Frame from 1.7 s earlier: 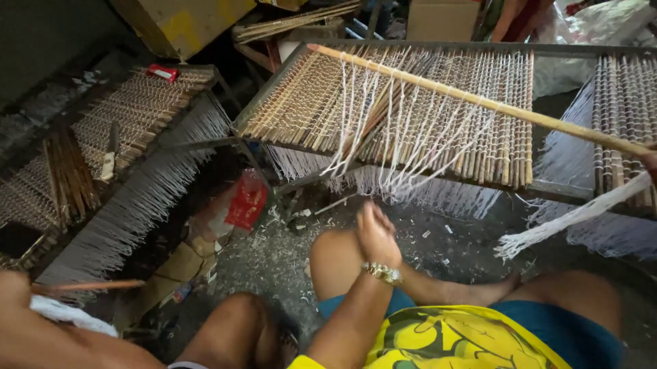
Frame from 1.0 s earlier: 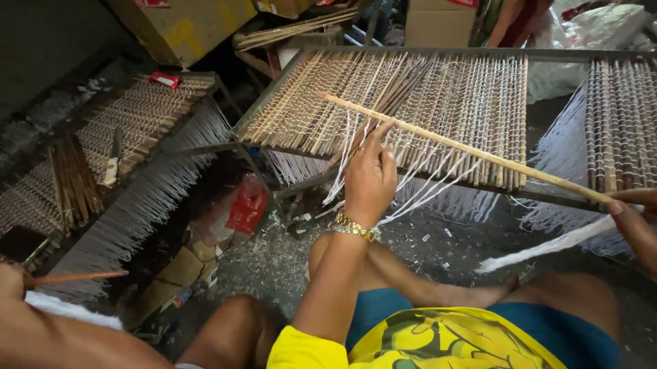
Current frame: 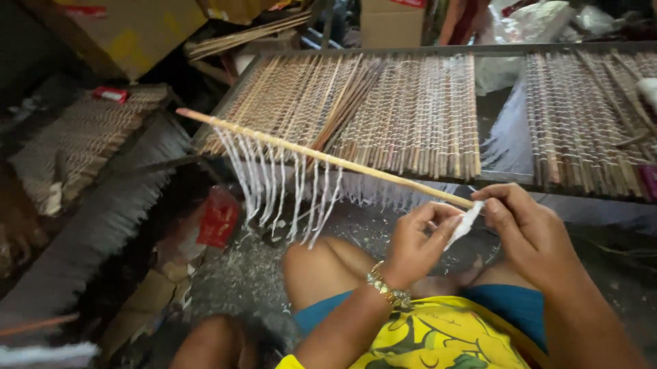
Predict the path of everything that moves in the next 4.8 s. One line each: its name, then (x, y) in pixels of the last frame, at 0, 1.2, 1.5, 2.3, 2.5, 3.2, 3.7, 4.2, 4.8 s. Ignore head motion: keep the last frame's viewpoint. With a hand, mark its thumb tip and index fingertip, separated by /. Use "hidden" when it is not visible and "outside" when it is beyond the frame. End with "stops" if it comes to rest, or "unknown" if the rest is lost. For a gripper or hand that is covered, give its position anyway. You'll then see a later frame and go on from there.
wooden stick with reddish tip and hanging strings: (334, 160) (328, 153) (334, 151) (338, 148) (336, 151) (337, 132) (335, 151) (333, 155) (343, 167)
thin bundle of white strings: (463, 223) (464, 219) (443, 223) (463, 230) (480, 217) (476, 221) (467, 226) (469, 221) (440, 244)
left hand: (457, 219)/(459, 219) (466, 226)/(466, 221) (416, 198)/(431, 204) (459, 215)/(464, 219) (464, 221)/(469, 214) (468, 220)/(471, 215) (455, 211)/(463, 211) (469, 231)/(470, 225) (404, 191)/(409, 199)
right hand: (493, 204)/(476, 200) (484, 208)/(468, 200) (479, 211)/(474, 200) (481, 210)/(476, 203) (470, 214)/(483, 208) (481, 205)/(483, 210) (465, 217)/(484, 213) (468, 216)/(480, 208) (488, 212)/(487, 205)

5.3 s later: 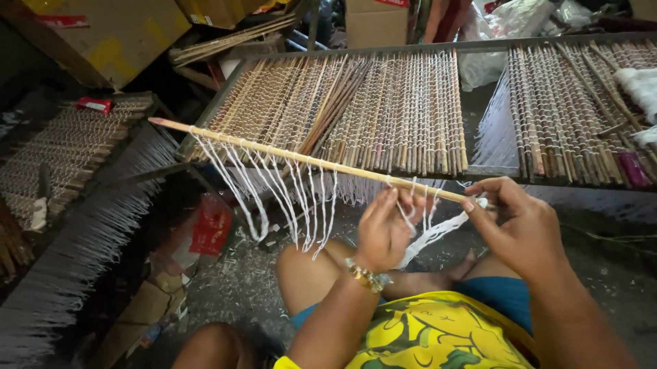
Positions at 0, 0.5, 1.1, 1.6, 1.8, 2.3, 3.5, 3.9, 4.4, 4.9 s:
wooden stick with reddish tip and hanging strings: (323, 164) (339, 158) (361, 138) (370, 118) (348, 138) (321, 154) (316, 147) (313, 145) (323, 163) (256, 153)
thin bundle of white strings: (436, 232) (437, 223) (446, 200) (476, 213) (473, 202) (458, 206) (444, 219) (434, 227) (440, 223) (366, 222)
left hand: (393, 195)/(404, 198) (345, 173)/(352, 179) (350, 187)/(362, 211) (428, 235)/(431, 252) (464, 203)/(466, 189) (456, 210)/(438, 218) (443, 200)/(433, 222) (435, 195)/(443, 197) (404, 184)/(417, 186) (351, 170)/(364, 167)
right hand: (468, 206)/(470, 196) (472, 203)/(476, 198) (496, 171)/(502, 167) (508, 154)/(513, 148) (512, 171)/(493, 169) (474, 196)/(465, 187) (483, 192)/(465, 185) (473, 200)/(468, 186) (484, 215)/(486, 206) (548, 320)/(551, 329)

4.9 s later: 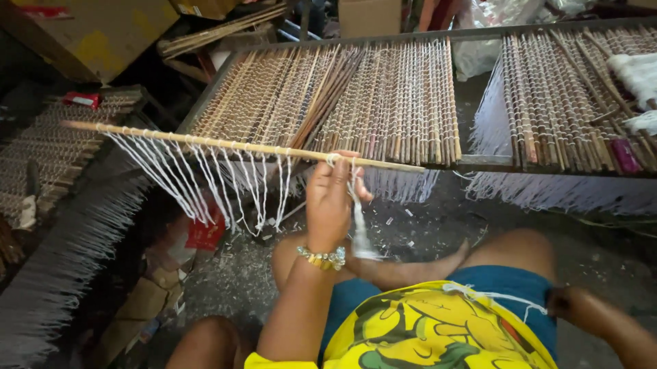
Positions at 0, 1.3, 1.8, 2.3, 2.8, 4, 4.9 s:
wooden stick with reddish tip and hanging strings: (246, 147) (292, 143) (290, 145) (300, 134) (302, 136) (404, 87) (442, 112)
thin bundle of white strings: (359, 215) (430, 207) (430, 205) (430, 203) (437, 206) hidden hidden
left hand: (344, 162)/(357, 159) (439, 201)/(437, 196) (426, 189)/(421, 186) (425, 181)/(430, 181) (418, 187)/(420, 185) (442, 180)/(457, 150) (378, 125)/(380, 90)
right hand: (542, 308)/(545, 317) (450, 184)/(456, 182) (457, 182)/(454, 180) (451, 184)/(457, 180) (461, 181)/(460, 178) (570, 144)/(571, 117) (583, 154)/(592, 133)

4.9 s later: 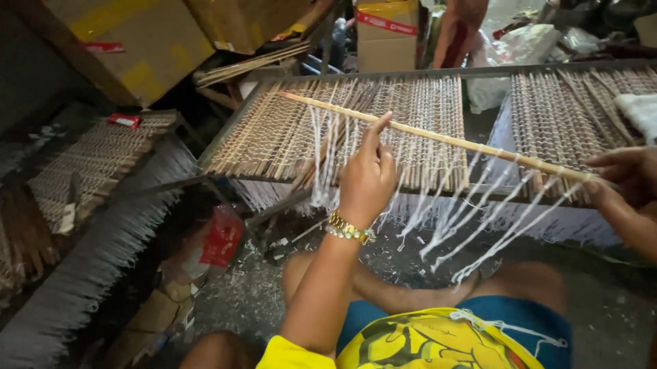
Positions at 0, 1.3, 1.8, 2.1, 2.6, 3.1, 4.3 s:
wooden stick with reddish tip and hanging strings: (447, 139) (470, 143) hidden hidden hidden (605, 70) (575, 87)
left hand: (386, 149)/(389, 118) (353, 136)/(361, 108) (347, 126)/(343, 96) (384, 216)/(393, 206) (393, 291)/(396, 286) (395, 292)/(400, 288) (396, 292)/(399, 291)

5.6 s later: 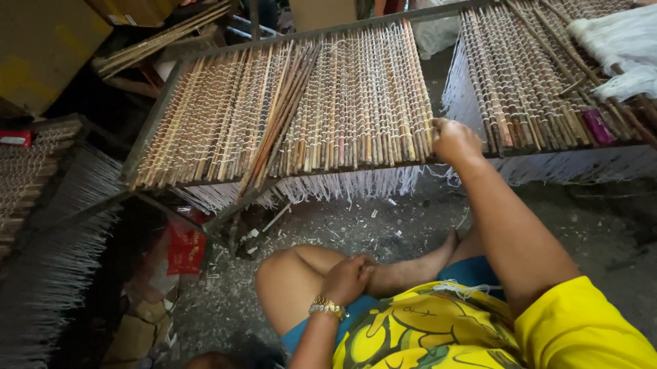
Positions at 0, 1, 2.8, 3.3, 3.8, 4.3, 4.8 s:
loose white string: (467, 289) (467, 289) (341, 219) (272, 193) (275, 236) hidden hidden
long pale and brown wooden stick: hidden hidden hidden (433, 201) (422, 192) (474, 203) (420, 190)
thick bundle of white strings: hidden hidden hidden hidden (486, 229) (431, 240) (422, 222)
left hand: (370, 267)/(374, 263) (372, 270)/(371, 263) (337, 198)/(333, 204) (266, 194)/(273, 189) (312, 194)/(298, 177) (363, 196)/(375, 197) (417, 208)/(417, 203)
right hand: (437, 136)/(429, 125) (545, 281)/(546, 278) unknown

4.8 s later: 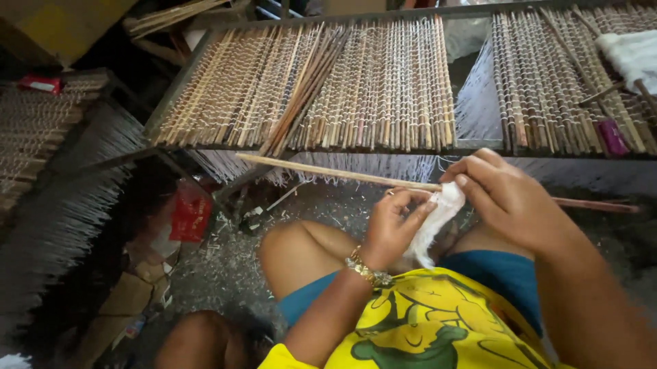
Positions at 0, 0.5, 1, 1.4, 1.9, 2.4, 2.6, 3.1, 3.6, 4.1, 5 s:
long pale and brown wooden stick: (436, 188) (433, 182) (430, 185) (434, 179) (432, 177) (435, 176) (440, 176) (437, 174) (435, 176) (450, 164) (432, 103)
thick bundle of white strings: (434, 218) (431, 222) (430, 218) (437, 208) (432, 221) (430, 212) (435, 216) (431, 213) (420, 220) (470, 214) (470, 161)
left hand: (431, 205)/(431, 201) (422, 200)/(424, 196) (425, 198)/(429, 193) (432, 203)/(425, 194) (411, 179)/(410, 166) (417, 185)/(419, 185) (395, 184)/(399, 183) (379, 175)/(380, 172) (325, 160)/(334, 166) (320, 155)/(330, 164) (396, 170)/(395, 172)
right hand: (461, 180)/(444, 183) (448, 187)/(451, 184) (432, 201)/(448, 187) (457, 172)/(455, 184) (436, 187)/(451, 179) (448, 183)/(442, 177) (452, 183)/(441, 175) (451, 179)/(438, 170) (452, 186)/(451, 176) (483, 175)/(486, 162) (313, 231)/(308, 213)

